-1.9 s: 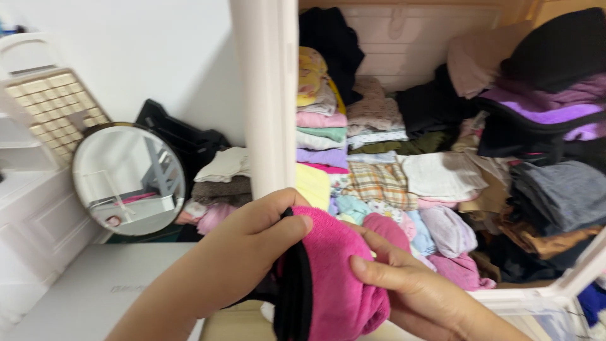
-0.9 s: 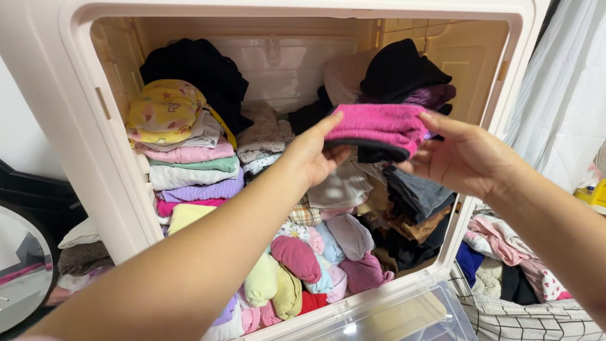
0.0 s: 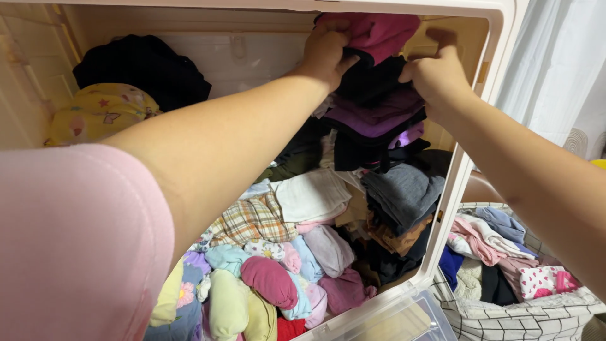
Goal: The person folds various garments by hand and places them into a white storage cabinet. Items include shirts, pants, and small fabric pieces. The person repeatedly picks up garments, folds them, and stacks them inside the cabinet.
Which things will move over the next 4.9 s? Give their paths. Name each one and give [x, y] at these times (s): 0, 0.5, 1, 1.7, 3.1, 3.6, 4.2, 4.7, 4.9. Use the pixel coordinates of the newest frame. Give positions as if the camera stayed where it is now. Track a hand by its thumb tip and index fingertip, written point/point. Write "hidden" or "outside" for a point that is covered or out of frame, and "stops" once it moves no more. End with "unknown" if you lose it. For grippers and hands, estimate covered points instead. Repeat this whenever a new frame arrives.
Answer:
pink fleece hat with black trim: [371, 36] [388, 55] [381, 55] [384, 56] stops
left hand: [348, 36]/[348, 20] [373, 39]/[360, 29] [374, 70]/[364, 38] [372, 89]/[375, 41] [344, 134]/[337, 94] [370, 142]/[361, 105] [336, 235]/[331, 203] [276, 246]/[285, 237] [207, 297]/[223, 280]
right hand: [406, 71]/[427, 35] [388, 96]/[404, 44] [385, 105]/[398, 52] [392, 112]/[403, 50] [388, 119]/[398, 49] [416, 190]/[410, 142] [407, 226]/[402, 181] [383, 231]/[381, 191] [376, 231]/[372, 192]

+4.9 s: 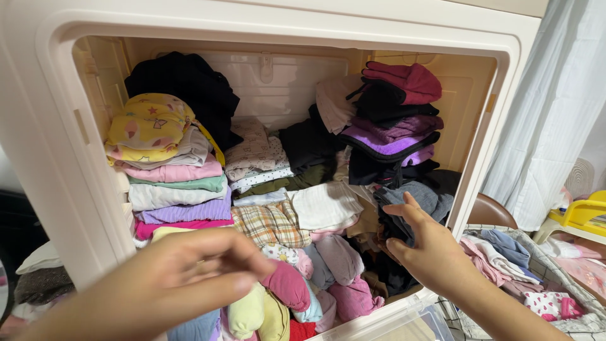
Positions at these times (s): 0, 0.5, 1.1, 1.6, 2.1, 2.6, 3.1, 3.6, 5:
small white folded cloth: [40, 256] [40, 256] [40, 256] [40, 256] [40, 256] [40, 256] [84, 224] [77, 230] [239, 285]
right hand: [387, 243]/[385, 206] [351, 247]/[352, 213] [315, 268]/[315, 238] [275, 286]/[268, 263] [247, 301]/[242, 276] [254, 299]/[251, 279] [260, 298]/[257, 281] [270, 298]/[272, 282] [307, 259]/[295, 257]

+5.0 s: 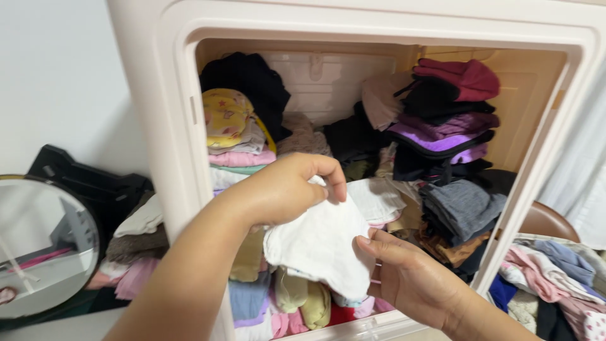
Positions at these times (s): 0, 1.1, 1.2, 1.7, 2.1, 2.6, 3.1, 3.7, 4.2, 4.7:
small white folded cloth: [320, 239] [360, 170] [357, 175] [352, 172] [352, 177] [352, 175] [354, 174] [362, 185] [361, 184] [357, 187]
left hand: [327, 199]/[338, 202] [333, 191]/[343, 179] [335, 195]/[343, 183] [338, 191]/[340, 180] [341, 197]/[339, 183] [342, 199]/[340, 183] [339, 185]/[342, 177] [347, 200]/[348, 186] [337, 192]/[344, 173] [364, 219]/[361, 191]
right hand: [364, 233]/[347, 233] [384, 170]/[395, 160] [381, 173]/[383, 168] [378, 183]/[369, 169] [376, 187]/[371, 179] [379, 186]/[372, 178] [380, 181]/[373, 172] [385, 190]/[379, 181] [387, 188]/[380, 174] [383, 212]/[374, 183]

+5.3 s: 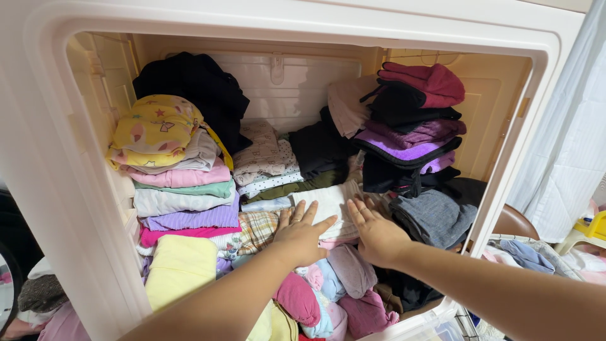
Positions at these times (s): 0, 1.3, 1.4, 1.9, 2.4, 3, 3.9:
larger white folded garment: [40, 268] [40, 268] [40, 268] [40, 268] [96, 233] [102, 229] [91, 225]
left hand: [326, 252]/[335, 215] outside outside outside [79, 257]/[63, 236] [64, 231]/[66, 222] [79, 218]/[65, 220]
right hand: [364, 243]/[351, 200] outside/[252, 318] outside/[236, 325] outside/[210, 329] outside/[215, 322] outside/[237, 322] outside/[243, 331]

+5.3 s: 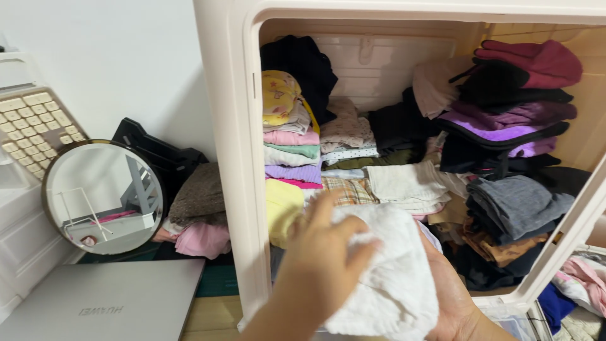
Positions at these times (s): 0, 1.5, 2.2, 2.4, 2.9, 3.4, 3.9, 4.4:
larger white folded garment: [383, 270] [387, 264] [385, 244] [385, 241] [391, 267] [391, 209] [406, 178] [400, 182]
left hand: [374, 247]/[359, 222] [349, 223]/[346, 223] [309, 200]/[306, 202] [313, 200]/[309, 202] [383, 201]/[388, 224] [359, 208]/[331, 192] [391, 182]/[394, 169] [385, 185]/[389, 171]
right hand: [407, 227]/[361, 230] [407, 228]/[375, 246] [436, 217]/[424, 220] [433, 209]/[422, 213] [397, 208]/[371, 225] [420, 191]/[414, 180] [436, 187]/[431, 170] [432, 200]/[427, 175]

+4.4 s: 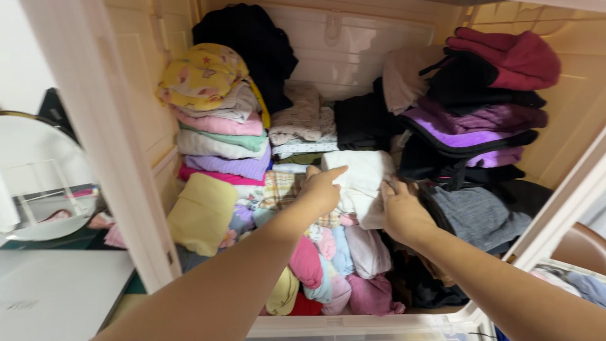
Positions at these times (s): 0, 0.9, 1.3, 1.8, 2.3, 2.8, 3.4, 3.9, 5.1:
larger white folded garment: [360, 185] [373, 189] stops
brown knit garment: [84, 204] [84, 204] [84, 204] [102, 184] [78, 173] outside hidden outside [276, 33]
left hand: [337, 190]/[344, 173] [128, 286]/[139, 286] [111, 215]/[114, 218] [124, 175]/[117, 198] [119, 166]/[109, 161] outside outside [218, 252]/[225, 200] [234, 102]/[218, 58]
right hand: [388, 209]/[387, 181] [124, 237]/[148, 228] [120, 216]/[140, 220] [128, 215]/[145, 214] [130, 215]/[145, 219] [122, 216]/[139, 219] outside/[183, 278] [322, 281]/[284, 281] [313, 23]/[292, 27]

